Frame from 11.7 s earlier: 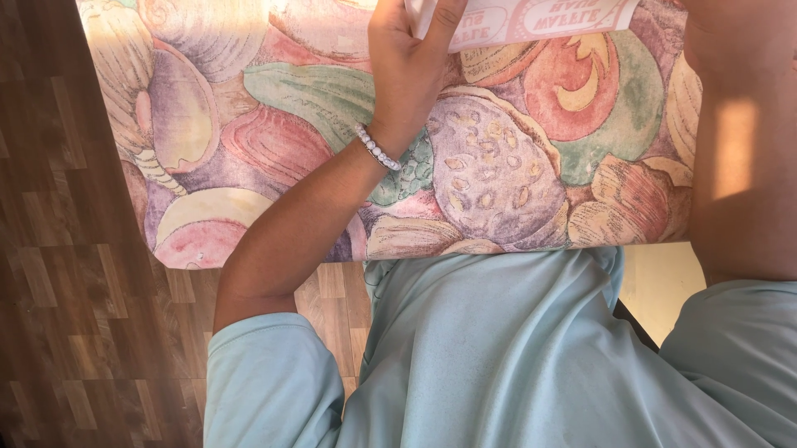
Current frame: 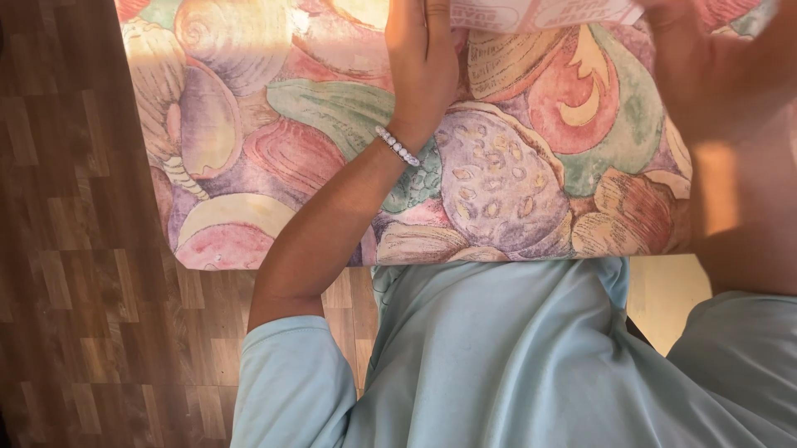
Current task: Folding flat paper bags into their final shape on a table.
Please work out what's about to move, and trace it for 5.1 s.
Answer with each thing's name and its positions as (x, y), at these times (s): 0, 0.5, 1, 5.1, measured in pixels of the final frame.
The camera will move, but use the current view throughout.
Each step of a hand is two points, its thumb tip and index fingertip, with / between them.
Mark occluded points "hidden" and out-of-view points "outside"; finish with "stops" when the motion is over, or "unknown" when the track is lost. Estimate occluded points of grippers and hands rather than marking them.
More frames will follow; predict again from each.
pink and white printed paper waffle bag: (542, 10) (542, 21) (529, 113) (509, 82)
left hand: outside (435, 13)/(446, 42) (438, 31)/(443, 3) (420, 11)/(398, 30)

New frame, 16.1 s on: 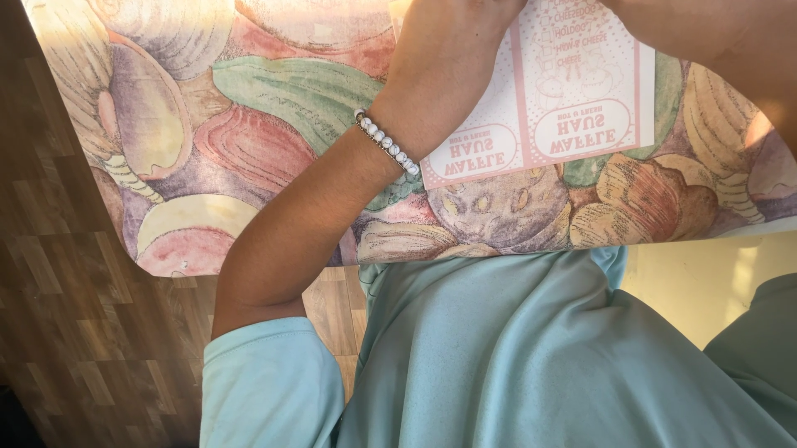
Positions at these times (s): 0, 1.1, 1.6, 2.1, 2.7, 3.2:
pink and white printed paper waffle bag: hidden (517, 74) (510, 80) (512, 79) (505, 76) (496, 88)

